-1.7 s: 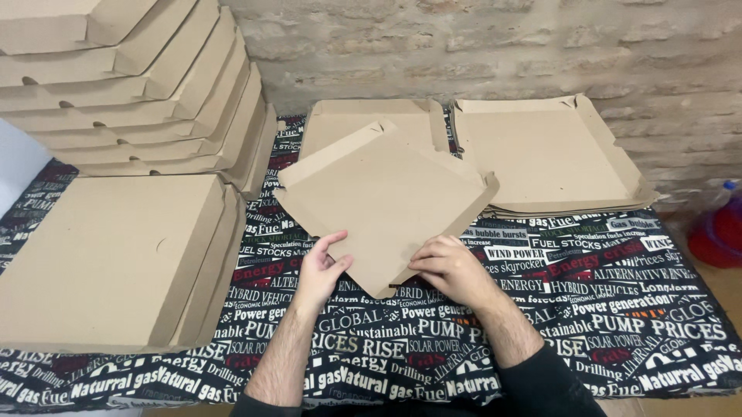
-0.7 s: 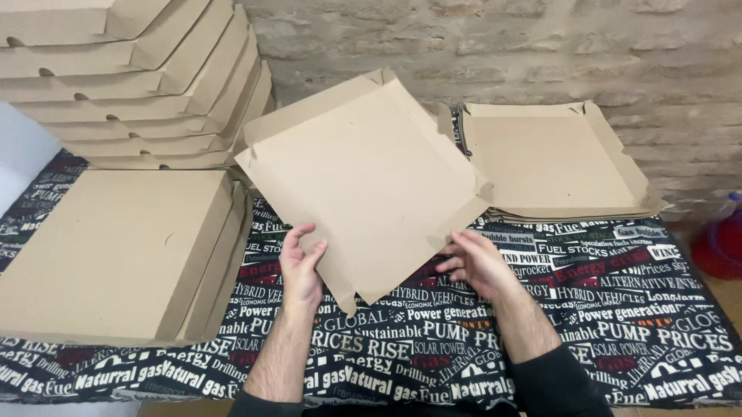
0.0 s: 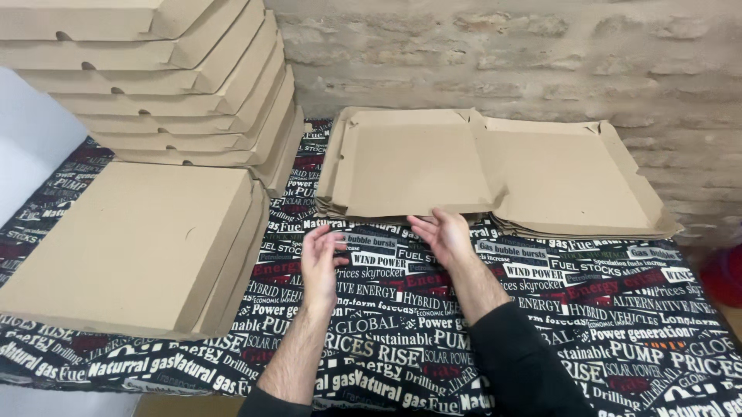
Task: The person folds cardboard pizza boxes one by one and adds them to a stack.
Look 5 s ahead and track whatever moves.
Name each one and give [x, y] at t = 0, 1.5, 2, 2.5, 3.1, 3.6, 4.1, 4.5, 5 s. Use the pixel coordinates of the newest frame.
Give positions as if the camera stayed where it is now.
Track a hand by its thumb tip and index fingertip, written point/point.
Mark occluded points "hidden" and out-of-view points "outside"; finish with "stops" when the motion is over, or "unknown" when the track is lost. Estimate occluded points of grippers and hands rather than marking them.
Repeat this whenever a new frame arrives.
flattened cardboard pizza box lid: [417, 166] [406, 166] [428, 140] stops
cardboard pizza box lid with notch: [130, 243] [130, 243] [130, 243] [130, 243] [148, 242] [135, 245] [183, 259] [385, 211] [397, 218]
left hand: [328, 234]/[323, 226] [350, 237]/[337, 210] [338, 215]/[337, 210] [349, 273]/[342, 252] [136, 319]/[129, 326] [139, 300]/[116, 315] [188, 389]/[145, 358] [410, 311]/[362, 276] [332, 259]/[300, 242]
right hand: [435, 209]/[437, 210] [440, 243]/[450, 214] [440, 238]/[449, 214] [430, 255]/[442, 260] [437, 254]/[446, 255] [441, 257]/[447, 256] [449, 246]/[456, 245] [471, 246]/[463, 228] [472, 233]/[480, 224]

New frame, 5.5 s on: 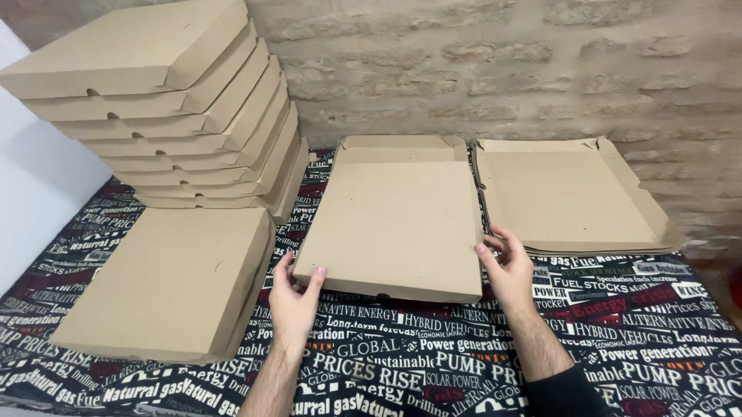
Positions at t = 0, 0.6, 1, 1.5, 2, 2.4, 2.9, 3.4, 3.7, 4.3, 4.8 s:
cardboard pizza box lid with notch: [394, 226] [432, 175] [596, 125] [582, 214] stops
cardboard pizza box base tray: hidden [388, 303] [396, 251] [391, 252] [412, 223] [409, 222] [408, 226] [392, 234] [389, 240] [385, 243] [410, 232]
left hand: [326, 269]/[293, 255] [318, 267]/[283, 233] [437, 318]/[429, 287] [426, 333]/[439, 324] [388, 285]/[395, 282] [415, 307]/[408, 296] [386, 296]/[393, 288] [337, 279]/[323, 284] [326, 272]/[307, 282] [298, 274]/[255, 261] [419, 322]/[411, 307]
right hand: [475, 245]/[490, 229] [531, 247]/[543, 208] [636, 242]/[701, 233] [545, 255]/[531, 236] [430, 286]/[423, 275] [418, 296]/[409, 287] [425, 293]/[434, 289] [465, 276]/[496, 223] [479, 266]/[484, 235] [467, 264]/[473, 246] [424, 294]/[410, 294]

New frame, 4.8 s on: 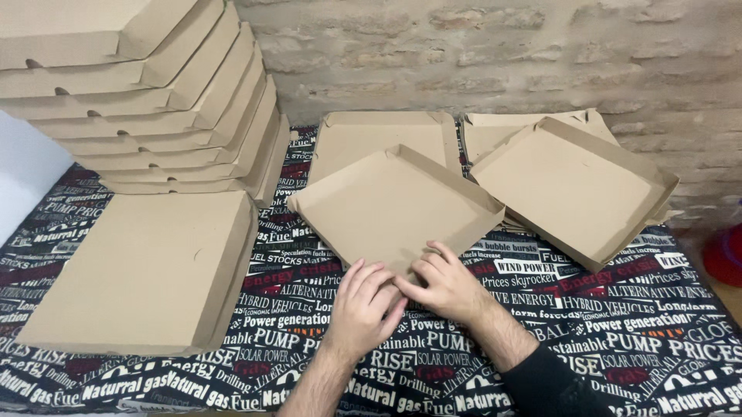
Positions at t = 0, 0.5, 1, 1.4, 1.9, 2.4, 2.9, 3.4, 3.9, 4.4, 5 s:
cardboard pizza box lid with notch: [572, 189] [572, 189] [572, 189] [572, 189] [572, 189] [572, 189] [572, 189] [572, 189] [572, 189] [567, 188] [352, 235]
cardboard pizza box base tray: [397, 212] [397, 214] [391, 224] [398, 217] [399, 224] [382, 236] [402, 211] [403, 218] [374, 225] [373, 234] [427, 190]
left hand: [407, 302]/[399, 288] [367, 285]/[373, 274] [314, 263]/[293, 250] [399, 302]/[389, 279] [389, 303]/[385, 283] [305, 284]/[298, 280] [410, 308]/[399, 289] [391, 309]/[384, 298] [333, 299]/[337, 285] [298, 292]/[317, 281] [272, 241]/[297, 238]
right hand: [412, 274]/[398, 275] [420, 268]/[423, 260] [464, 242]/[474, 217] [416, 276]/[407, 262] [421, 272]/[425, 271] [474, 240]/[483, 212] [410, 279]/[405, 274] [416, 274]/[420, 281] [434, 277]/[437, 252] [534, 226]/[526, 220] [411, 275]/[405, 274]

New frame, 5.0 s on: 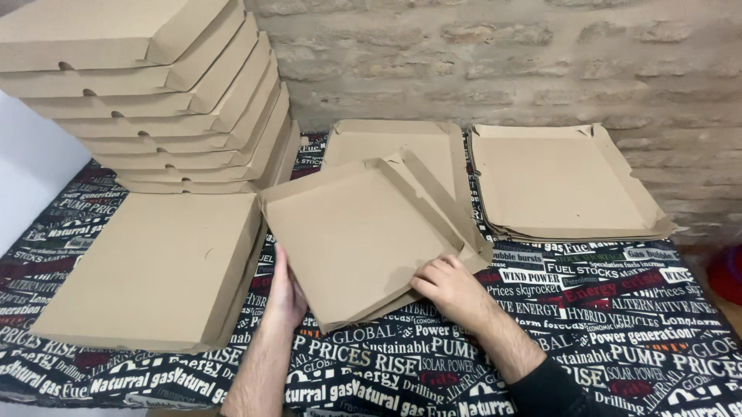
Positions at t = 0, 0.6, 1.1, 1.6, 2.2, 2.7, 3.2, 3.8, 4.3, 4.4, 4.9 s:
flattened cardboard pizza box lid: [394, 140] [394, 140] [394, 140] [394, 170] [488, 151] [557, 181] [574, 187] [566, 181] [573, 181] stops
cardboard pizza box lid with notch: [362, 240] [371, 249] [312, 296] [282, 299] [282, 303] [282, 298] [284, 298] [292, 295] [338, 261] [354, 256] [331, 293]
cardboard pizza box base tray: [435, 199] [436, 196] [404, 240] [381, 245] [380, 250] [387, 256] [389, 253] [394, 251] [306, 147] [445, 195] [457, 239]
left hand: [281, 244]/[305, 242] [316, 272]/[305, 262] [238, 324]/[237, 318] [203, 342]/[199, 341] [201, 340]/[178, 357] [203, 339]/[193, 346] [204, 337]/[174, 343] [214, 332]/[171, 339] [259, 295]/[222, 298] [276, 287]/[254, 280] [248, 300]/[246, 296]
right hand: [417, 282]/[411, 281] [415, 308]/[421, 301] [467, 210]/[479, 209] [462, 201]/[465, 205] [591, 163]/[588, 166] [521, 257]/[505, 221] [550, 257]/[531, 228] [525, 254]/[514, 226] [481, 292]/[456, 263] [477, 280]/[462, 259] [507, 277]/[495, 258]

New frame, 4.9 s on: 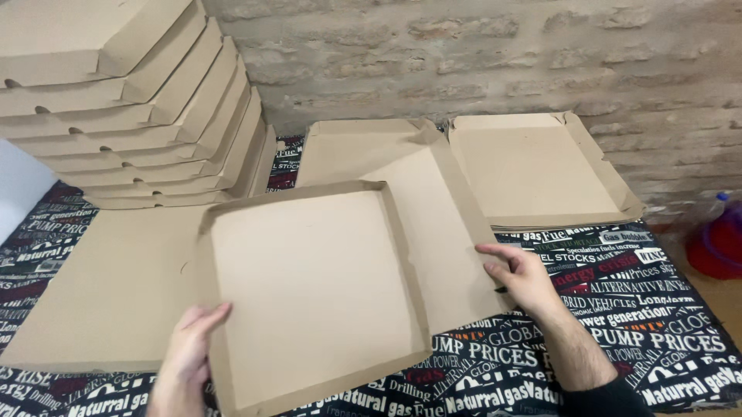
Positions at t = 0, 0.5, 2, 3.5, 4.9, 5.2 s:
cardboard pizza box lid with notch: [311, 294] [152, 339] [430, 221] [413, 208] [416, 205] [407, 207]
cardboard pizza box base tray: [435, 232] [385, 168] [354, 147] stops
left hand: [230, 308]/[228, 304] [90, 372]/[93, 370] [373, 261]/[357, 244] [338, 265]/[323, 243] [342, 265]/[337, 266] [320, 256]/[286, 241]
right hand: [486, 265]/[475, 248] [449, 199]/[446, 181] [398, 292]/[402, 288] [488, 232]/[493, 223] [483, 232]/[515, 212] [475, 239]/[485, 230]

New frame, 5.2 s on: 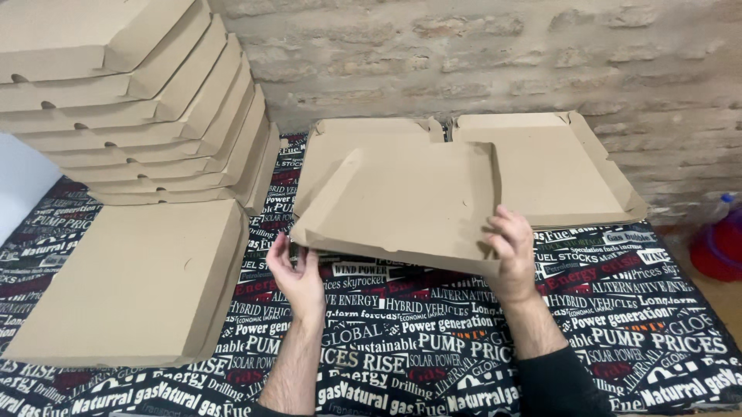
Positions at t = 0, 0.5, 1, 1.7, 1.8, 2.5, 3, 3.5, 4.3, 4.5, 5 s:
cardboard pizza box lid with notch: [408, 206] [413, 209] [409, 207] [404, 209] [399, 209] [419, 209] [418, 203] [423, 208] [491, 183] [526, 188] [547, 183]
left hand: [321, 254]/[287, 238] [397, 292]/[388, 281] [368, 278]/[370, 268] [330, 258]/[309, 246] [318, 253]/[280, 237] [395, 297]/[383, 294] [373, 267]/[382, 258] [369, 264]/[379, 258] [403, 277]/[399, 249] [405, 280]/[404, 254] [400, 278]/[402, 260]
right hand: [476, 239]/[486, 231] [400, 281]/[394, 278] [449, 248]/[450, 229] [494, 229]/[503, 211] [486, 232]/[490, 225] [414, 271]/[416, 270] [438, 254]/[437, 251] [515, 227]/[542, 201] [553, 193]/[569, 188] [616, 181]/[652, 162] [550, 225]/[531, 203]

